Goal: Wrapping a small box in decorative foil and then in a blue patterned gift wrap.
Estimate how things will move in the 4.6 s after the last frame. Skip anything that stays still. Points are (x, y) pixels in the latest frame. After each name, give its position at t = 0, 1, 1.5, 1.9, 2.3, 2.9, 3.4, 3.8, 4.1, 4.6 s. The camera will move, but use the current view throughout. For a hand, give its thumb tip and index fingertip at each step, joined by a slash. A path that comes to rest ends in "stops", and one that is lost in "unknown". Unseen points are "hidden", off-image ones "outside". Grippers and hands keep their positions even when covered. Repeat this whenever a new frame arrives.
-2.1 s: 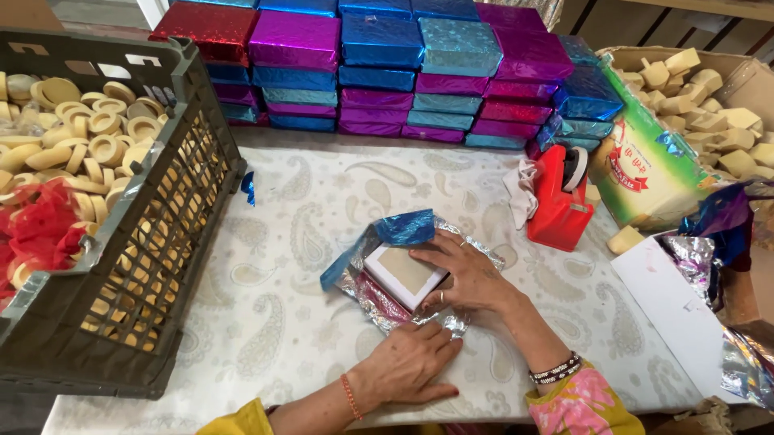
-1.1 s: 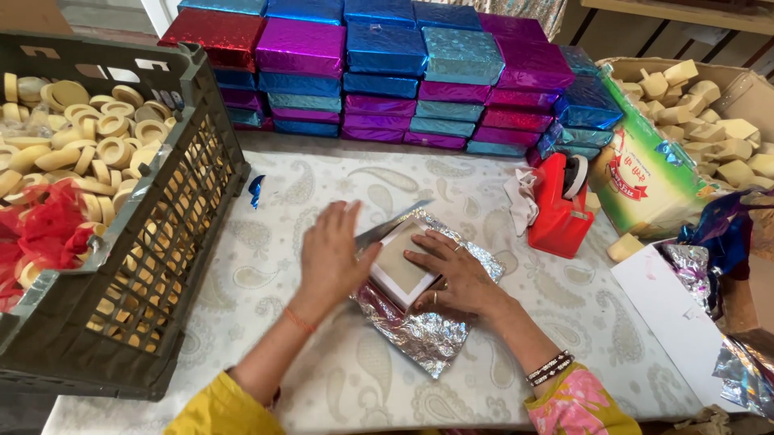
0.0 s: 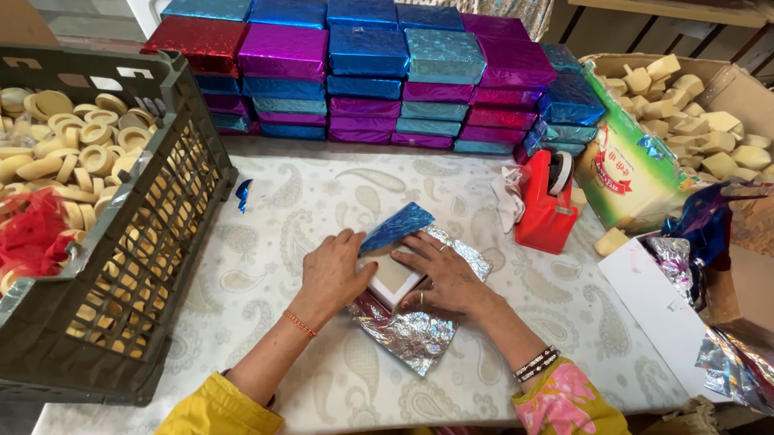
small white box with tan panel: (394, 265) (398, 271) (401, 277) (396, 275) (401, 275) (410, 266) stops
left hand: (373, 265)/(362, 239) (388, 269)/(378, 267) (393, 277)/(385, 270) (371, 278)/(366, 249) (410, 299)/(389, 260) (410, 293)/(389, 262) (404, 285)/(392, 261) stops
right hand: (403, 311)/(394, 253) (403, 307)/(397, 254) (400, 311)/(394, 248) (405, 309)/(399, 252) (411, 305)/(401, 252) (480, 287)/(463, 271) (457, 316)/(450, 302) (472, 313)/(456, 298) (461, 326)/(449, 307) (469, 327)/(446, 307)

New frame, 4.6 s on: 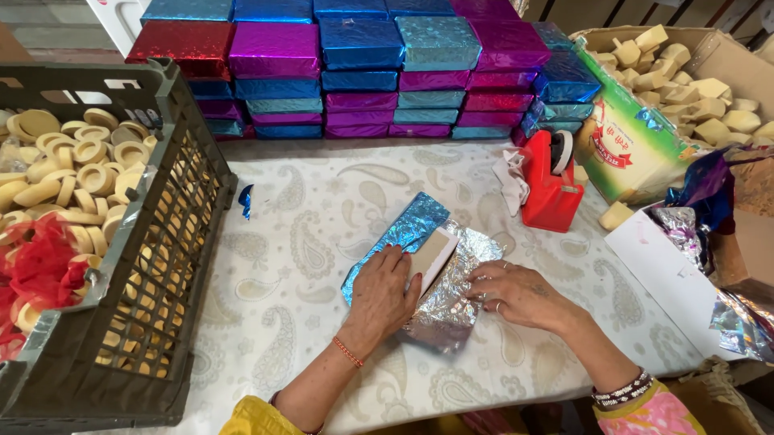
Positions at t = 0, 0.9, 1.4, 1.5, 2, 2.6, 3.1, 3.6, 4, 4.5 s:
small white box with tan panel: (427, 259) (426, 256) (427, 255) (428, 256) hidden hidden hidden (427, 246) (430, 243) hidden
blue and silver foil wrapping sheet: (423, 271) (423, 271) (423, 270) (422, 268) (402, 257) (393, 257) (392, 256) (400, 256) stops
left hand: (418, 275)/(406, 254) (417, 275)/(406, 253) (416, 274)/(407, 253) (415, 273)/(407, 255) (410, 263)/(406, 241) (427, 281)/(425, 245) (421, 285)/(423, 259) (410, 282)/(408, 268) (407, 282)/(408, 267) (405, 287)/(405, 266)
right hand: (487, 310)/(463, 293) (488, 305)/(477, 298) (478, 296)/(471, 289) (477, 285)/(469, 279) (427, 255)/(425, 246) (428, 247)/(418, 234) (414, 255)/(415, 234) (449, 243)/(449, 228) (484, 246)/(469, 232) (452, 211)/(449, 211)

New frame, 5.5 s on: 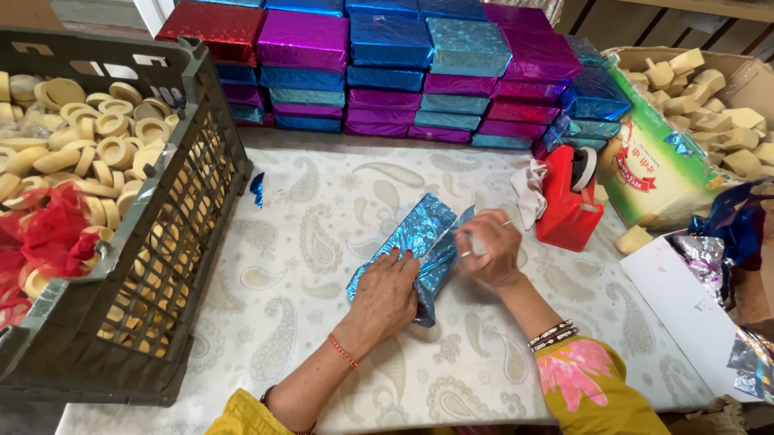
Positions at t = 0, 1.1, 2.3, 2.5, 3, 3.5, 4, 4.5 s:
blue and silver foil wrapping sheet: (412, 256) (408, 261) (408, 261) (407, 262) (411, 261) (411, 261) (418, 261) (424, 272)
left hand: (407, 287)/(413, 266) (422, 333)/(414, 326) (418, 295)/(392, 292) (416, 312)/(399, 303) (398, 271)/(382, 232) (435, 283)/(397, 245) (426, 286)/(409, 257) (412, 295)/(413, 260)
right hand: (465, 225)/(466, 226) (434, 251)/(438, 248) (434, 252)/(438, 248) (434, 252)/(438, 247) (434, 251)/(440, 246) (433, 252)/(438, 247) (461, 227)/(460, 220) (447, 261)/(442, 237)

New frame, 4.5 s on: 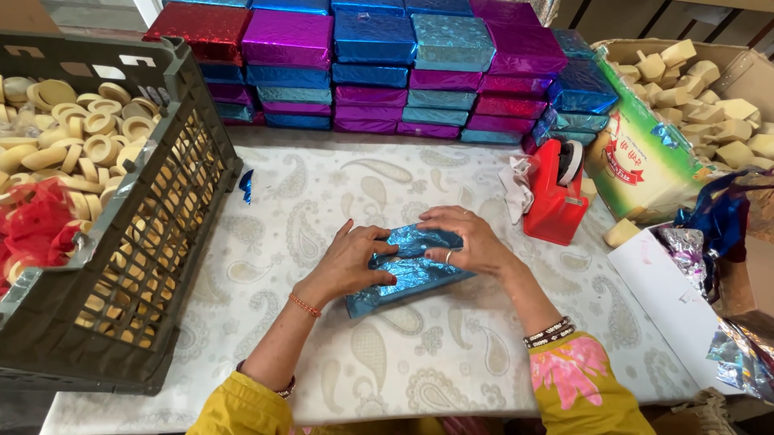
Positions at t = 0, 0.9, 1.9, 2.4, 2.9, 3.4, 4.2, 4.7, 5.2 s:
left hand: (394, 287)/(395, 252) (393, 278)/(391, 252) (406, 263)/(404, 254) (404, 261)/(405, 246) (403, 262)/(405, 252) (403, 264)/(405, 253) (405, 263)/(405, 233) (403, 263)/(399, 232) (389, 271)/(380, 236)
right hand: (427, 252)/(423, 229) (430, 261)/(424, 249) (434, 241)/(427, 238) (433, 267)/(427, 238) (431, 250)/(434, 244) (427, 249)/(433, 235) (420, 245)/(416, 233) (424, 229)/(420, 219) (409, 260)/(403, 242)

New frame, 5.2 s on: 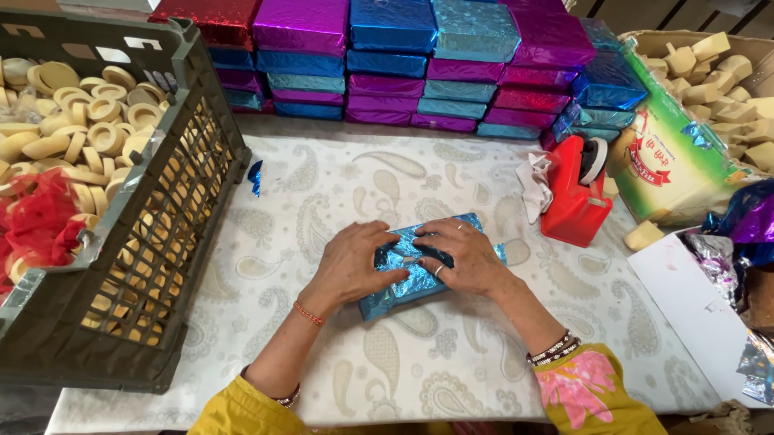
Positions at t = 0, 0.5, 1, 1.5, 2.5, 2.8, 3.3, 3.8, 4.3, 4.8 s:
blue and silver foil wrapping sheet: (421, 262) (424, 262) (434, 258) (433, 258) (435, 261) stops
left hand: (403, 276)/(394, 238) (400, 274)/(397, 243) (408, 262)/(403, 224) (407, 268)/(400, 244) (402, 268)/(401, 256) stops
right hand: (423, 264)/(418, 244) (410, 297)/(406, 246) (424, 305)/(408, 237) (422, 306)/(406, 244) (515, 196)/(514, 192) (565, 200)/(562, 196) (629, 206)/(630, 208) (591, 194)/(596, 200) (597, 193)/(598, 194) (607, 195)/(608, 187)

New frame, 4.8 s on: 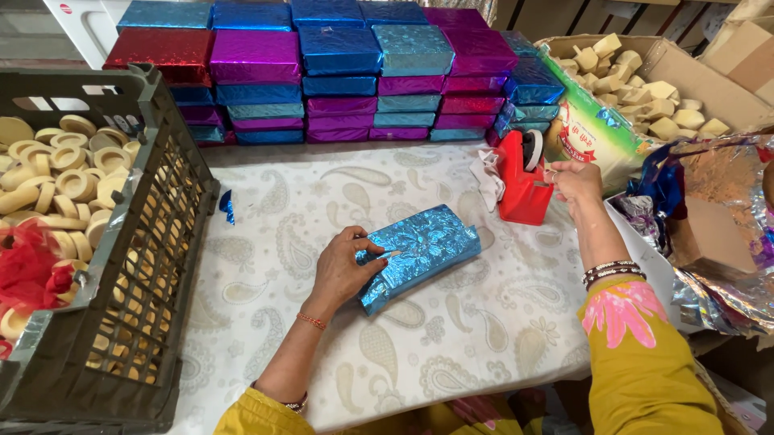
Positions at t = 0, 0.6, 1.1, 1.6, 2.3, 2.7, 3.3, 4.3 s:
piece of clear tape: (547, 172) (541, 181) (544, 183) (543, 183) (545, 183) (475, 225) (385, 256) hidden
left hand: (385, 265)/(381, 252) (385, 264)/(381, 251) (384, 264)/(380, 251) (384, 264)/(380, 252) (381, 264)/(382, 250) (381, 265)/(379, 252) (377, 264)/(378, 253) (380, 260)/(369, 220)
right hand: (548, 173)/(547, 167) (544, 183)/(550, 180) (545, 193)/(550, 190) (542, 188)/(540, 193) (543, 190)/(542, 194) (477, 215)/(474, 216) (387, 257)/(392, 263) (418, 258)/(448, 264)

